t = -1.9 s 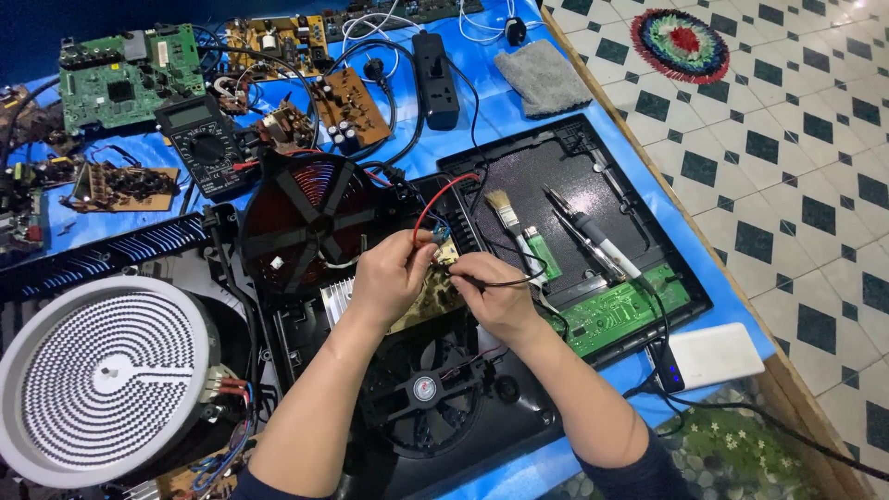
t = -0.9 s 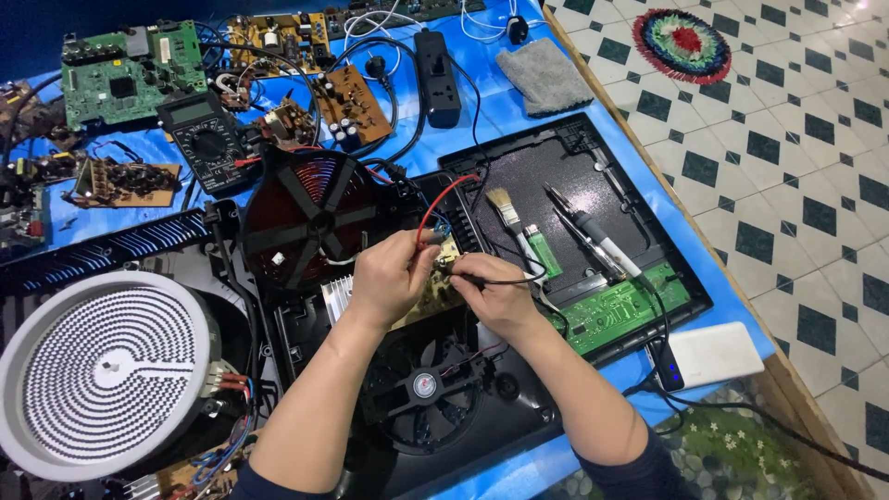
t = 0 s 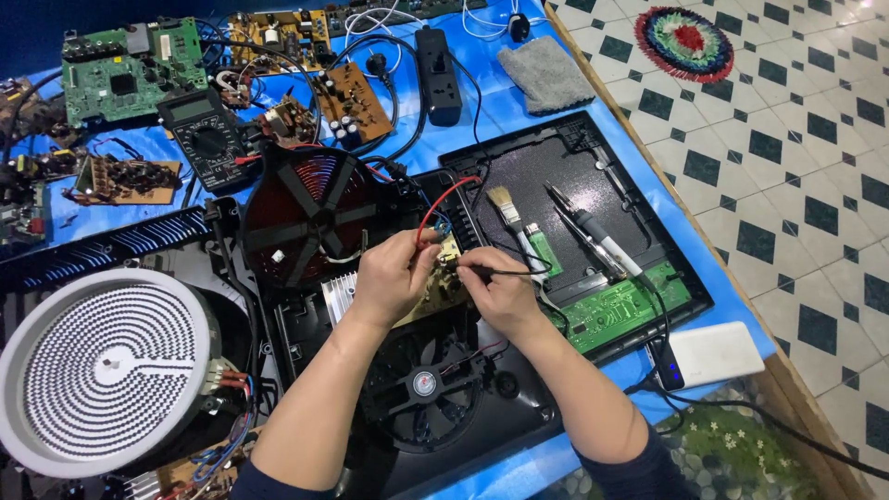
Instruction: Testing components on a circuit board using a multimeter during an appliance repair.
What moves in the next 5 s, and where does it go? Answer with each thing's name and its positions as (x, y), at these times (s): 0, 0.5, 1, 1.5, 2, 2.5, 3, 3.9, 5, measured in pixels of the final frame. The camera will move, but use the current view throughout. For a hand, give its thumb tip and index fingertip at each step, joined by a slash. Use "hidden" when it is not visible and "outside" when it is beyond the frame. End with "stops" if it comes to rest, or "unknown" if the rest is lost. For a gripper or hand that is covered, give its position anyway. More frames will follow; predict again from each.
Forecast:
black multimeter probe: (478, 269) (478, 272) (475, 273) (478, 270) (480, 264) (485, 265) (477, 270) (483, 274) (503, 254)
right hand: (457, 266)/(456, 263) (454, 269)/(455, 265) (451, 271)/(452, 265) (455, 269)/(455, 265) (457, 263)/(457, 262) (463, 263)/(462, 263) (453, 268)/(455, 268) (459, 268)/(458, 266) (482, 250)/(483, 238)

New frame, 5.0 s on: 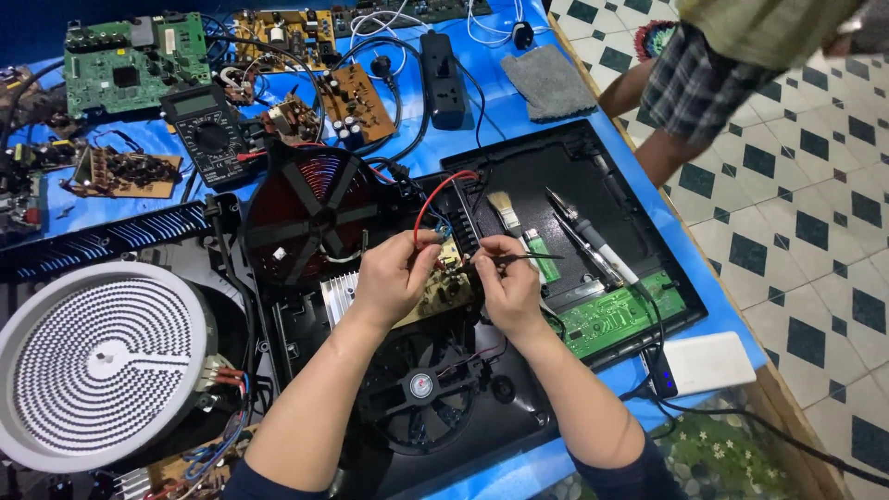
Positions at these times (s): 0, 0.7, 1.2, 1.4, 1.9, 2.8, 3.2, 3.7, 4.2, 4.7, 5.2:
red multimeter probe: (415, 249) (422, 251) (421, 250) (425, 252) (421, 250) (431, 254) (436, 256) (430, 254) (431, 254) (453, 267) (434, 253)
black multimeter probe: (503, 258) (503, 258) (502, 260) (499, 258) (503, 262) (502, 262) (497, 263) (500, 262) (498, 261) (482, 278) (497, 269)
left hand: (438, 247)/(439, 236) (443, 253)/(444, 241) (440, 252)/(444, 239) (445, 252)/(445, 239) (442, 251)/(445, 239) (450, 256)/(453, 243) (456, 260)/(456, 247) (453, 257)/(453, 244) (452, 257)/(452, 246) (467, 273)/(461, 268) (453, 259)/(455, 248)
right hand: (482, 255)/(483, 242) (486, 253)/(484, 245) (484, 255)/(482, 248) (482, 258)/(479, 253) (484, 257)/(482, 252) (483, 258)/(480, 256) (479, 255)/(477, 254) (485, 258)/(481, 253) (482, 256)/(479, 253) (462, 272)/(464, 272) (481, 262)/(475, 257)

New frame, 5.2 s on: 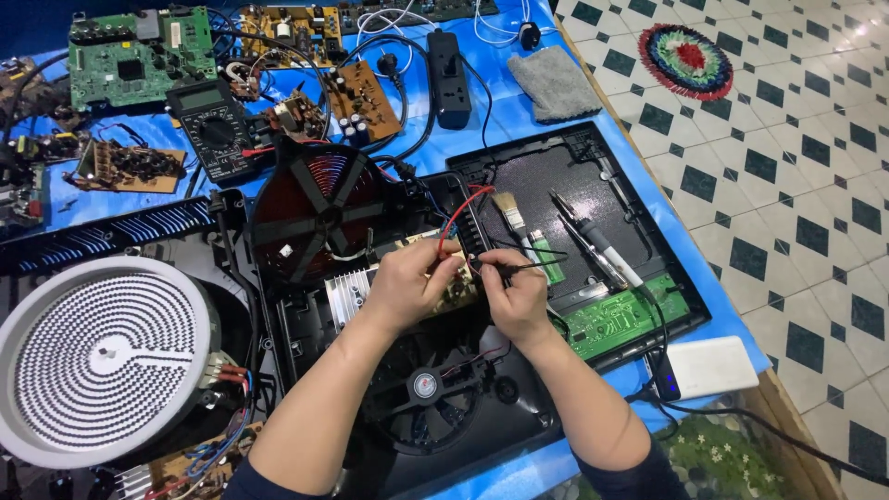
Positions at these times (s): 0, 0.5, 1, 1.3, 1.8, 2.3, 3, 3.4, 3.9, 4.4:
black multimeter probe: (503, 269) (503, 271) (500, 277) (497, 278) (496, 274) (493, 274) (494, 282) stops
right hand: (487, 262)/(480, 258) (492, 262)/(485, 258) (481, 270)/(475, 266) (476, 272)/(471, 268) (482, 269)/(476, 266) (478, 271)/(473, 267) (471, 279)/(470, 272) stops

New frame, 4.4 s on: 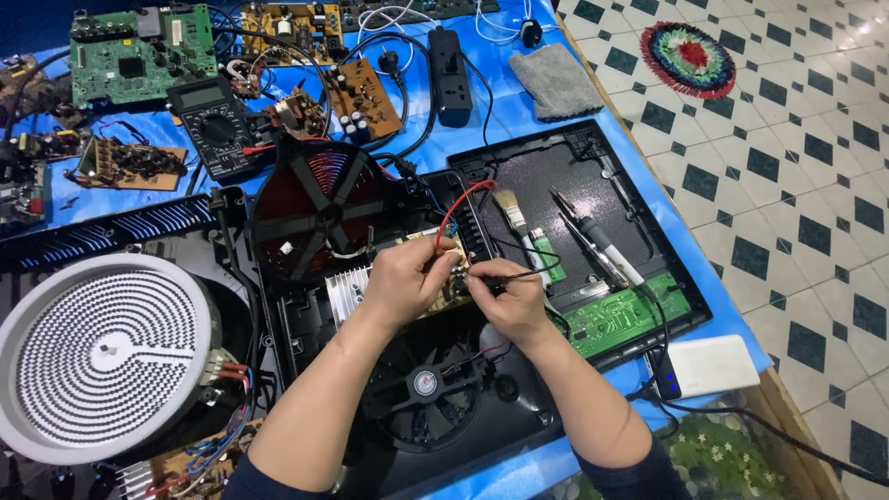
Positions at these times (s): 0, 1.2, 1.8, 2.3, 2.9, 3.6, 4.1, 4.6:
black multimeter probe: (490, 281) (480, 286) (481, 285) (479, 286) (481, 287) (479, 288) stops
right hand: (465, 274)/(466, 274) (452, 284)/(454, 280) (456, 282)/(455, 278) (454, 283)/(456, 278) (456, 285)/(457, 280) (453, 288)/(455, 282) (454, 288)/(456, 283) (448, 294)/(453, 287)

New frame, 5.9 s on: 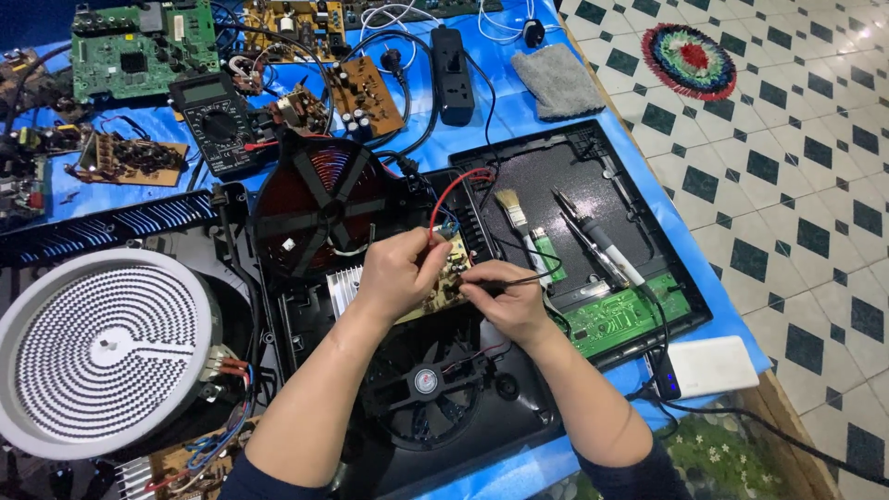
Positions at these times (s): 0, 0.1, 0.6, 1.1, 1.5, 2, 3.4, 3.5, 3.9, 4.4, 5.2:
red multimeter probe: (429, 243) (425, 240) (437, 248) (433, 248) (433, 247) (442, 254) (407, 234) (391, 248) (369, 261) stops
black multimeter probe: (483, 283) (486, 280) (480, 283) (480, 282) (480, 282) (479, 284) (487, 278) (465, 289) (452, 292) (451, 302) (451, 303)
left hand: (448, 245)/(442, 251) (441, 241)/(438, 247) (449, 254)/(443, 254) (449, 249)/(442, 250) (447, 250)/(441, 252) (453, 259)/(440, 261) (427, 239)/(422, 229) (412, 255)/(408, 245) (390, 260)/(391, 251) stops
right hand: (457, 285)/(461, 276) (461, 279)/(462, 272) (456, 286)/(460, 275) (457, 283)/(459, 274) (457, 283)/(458, 277) (452, 286)/(456, 277) (461, 281)/(467, 277) (449, 296)/(460, 289) (437, 299)/(432, 286) (435, 306)/(425, 299) (435, 308)/(424, 301)

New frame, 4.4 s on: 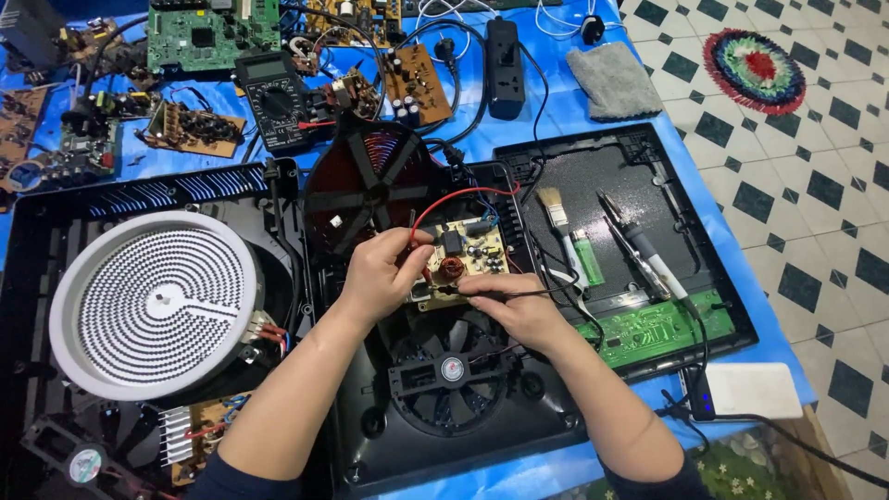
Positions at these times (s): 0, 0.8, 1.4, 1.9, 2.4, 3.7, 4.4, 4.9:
red multimeter probe: (411, 246) (410, 245) (415, 251) (417, 252) (396, 243) (423, 189) (405, 209) (410, 212)
black multimeter probe: (486, 294) (487, 296) (489, 293) (488, 296) (543, 285) (576, 241) (483, 229) (472, 221)
left hand: (429, 245)/(433, 235) (429, 245)/(432, 237) (429, 250)/(432, 242) (433, 251)/(435, 246) (416, 244)/(419, 233) (436, 202)/(440, 174) (417, 215)/(416, 203) (420, 215)/(419, 205)
right hand: (470, 297)/(461, 289) (470, 299)/(460, 291) (473, 298)/(466, 288) (473, 298)/(464, 290) (564, 261)/(544, 277) (599, 226)/(594, 231) (459, 234)/(467, 231) (447, 227)/(463, 208)

